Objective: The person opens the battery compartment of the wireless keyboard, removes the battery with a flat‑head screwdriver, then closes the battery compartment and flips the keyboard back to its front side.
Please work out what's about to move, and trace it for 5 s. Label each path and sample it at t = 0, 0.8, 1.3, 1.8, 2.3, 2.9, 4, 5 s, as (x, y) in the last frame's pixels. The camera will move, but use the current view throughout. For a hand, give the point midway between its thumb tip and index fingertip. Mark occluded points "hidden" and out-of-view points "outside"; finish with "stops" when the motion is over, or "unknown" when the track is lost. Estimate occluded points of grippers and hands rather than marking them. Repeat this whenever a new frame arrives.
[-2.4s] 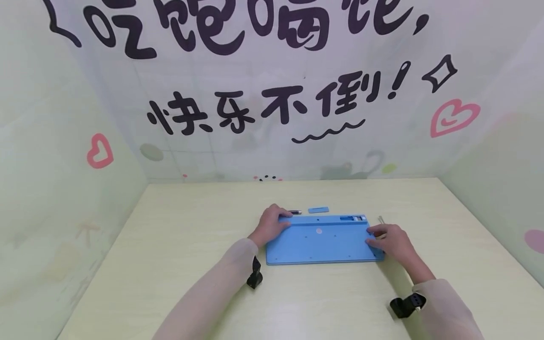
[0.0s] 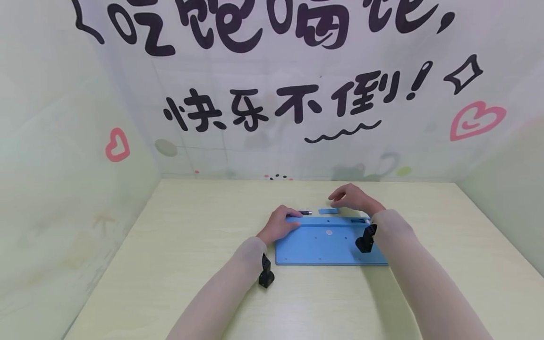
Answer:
small blue battery cover: (329, 212) (327, 211) (328, 210) (328, 210) (330, 208) (337, 208) (361, 215) (363, 219)
right hand: (332, 202) (327, 209) (326, 209) (327, 210) (329, 209) (335, 208) (359, 214) (362, 218)

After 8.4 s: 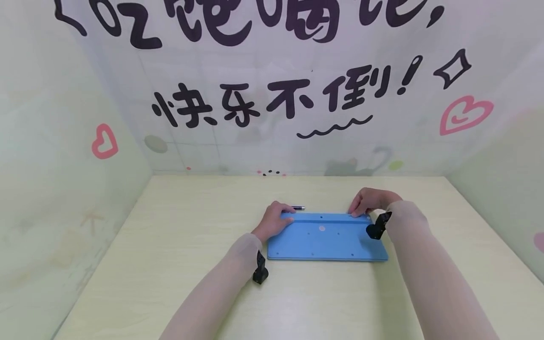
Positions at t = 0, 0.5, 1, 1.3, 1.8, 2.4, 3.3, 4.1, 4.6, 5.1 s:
left hand: (295, 216) (296, 216) (290, 216) (284, 220) (276, 230) (276, 237) (276, 237) (276, 234) (273, 233) (270, 225)
right hand: (353, 215) (353, 213) (358, 214) (364, 219) (372, 233) (374, 239) (373, 238) (373, 235) (374, 231) (371, 229)

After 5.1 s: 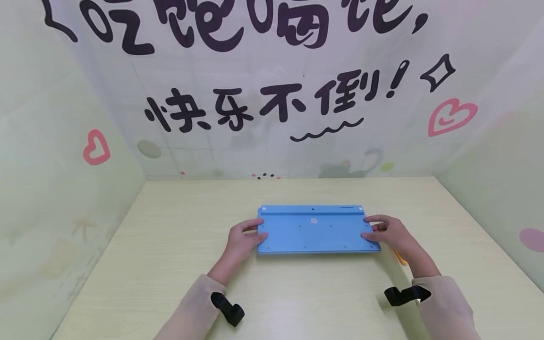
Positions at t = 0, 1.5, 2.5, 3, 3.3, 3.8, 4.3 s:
blue wireless keyboard: (316, 230) (305, 224) (292, 213) (289, 210) (288, 207) (281, 205) (281, 201)
small blue battery cover: (348, 208) (338, 203) hidden hidden hidden hidden hidden
left hand: (265, 229) (261, 218) (251, 196) (249, 190) (251, 189) (252, 185) (261, 179)
right hand: (365, 229) (356, 224) (345, 226) (337, 227) (325, 230) (301, 230) (298, 225)

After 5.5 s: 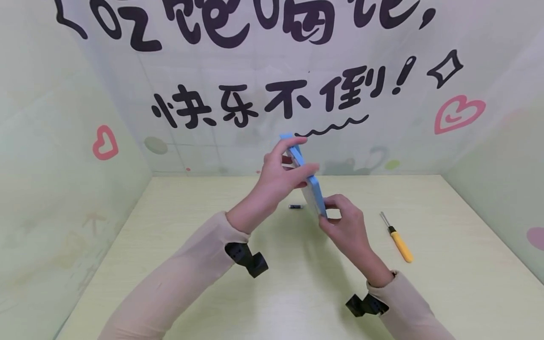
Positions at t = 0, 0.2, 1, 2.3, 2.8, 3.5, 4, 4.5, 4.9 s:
blue wireless keyboard: (308, 178) (313, 177) (325, 183) (336, 178) (339, 174) (346, 166) (344, 170) (338, 176) (324, 183)
left hand: (313, 151) (321, 148) (340, 143) (324, 165) (297, 187) (285, 200) (282, 197) (275, 198) (264, 200)
right hand: (322, 212) (325, 211) (332, 207) (334, 201) (341, 195) (355, 184) (356, 185) (352, 189) (371, 186)

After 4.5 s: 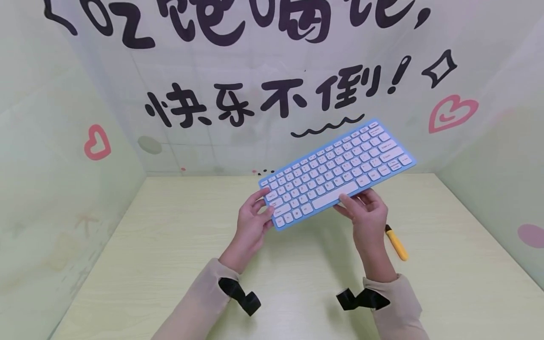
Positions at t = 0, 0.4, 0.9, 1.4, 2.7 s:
blue wireless keyboard: (334, 176) (320, 183) (313, 192) (312, 201) hidden
left hand: (271, 198) (260, 200) (255, 202) (256, 204) unknown
right hand: (348, 188) (367, 185) (376, 187) (369, 193) unknown

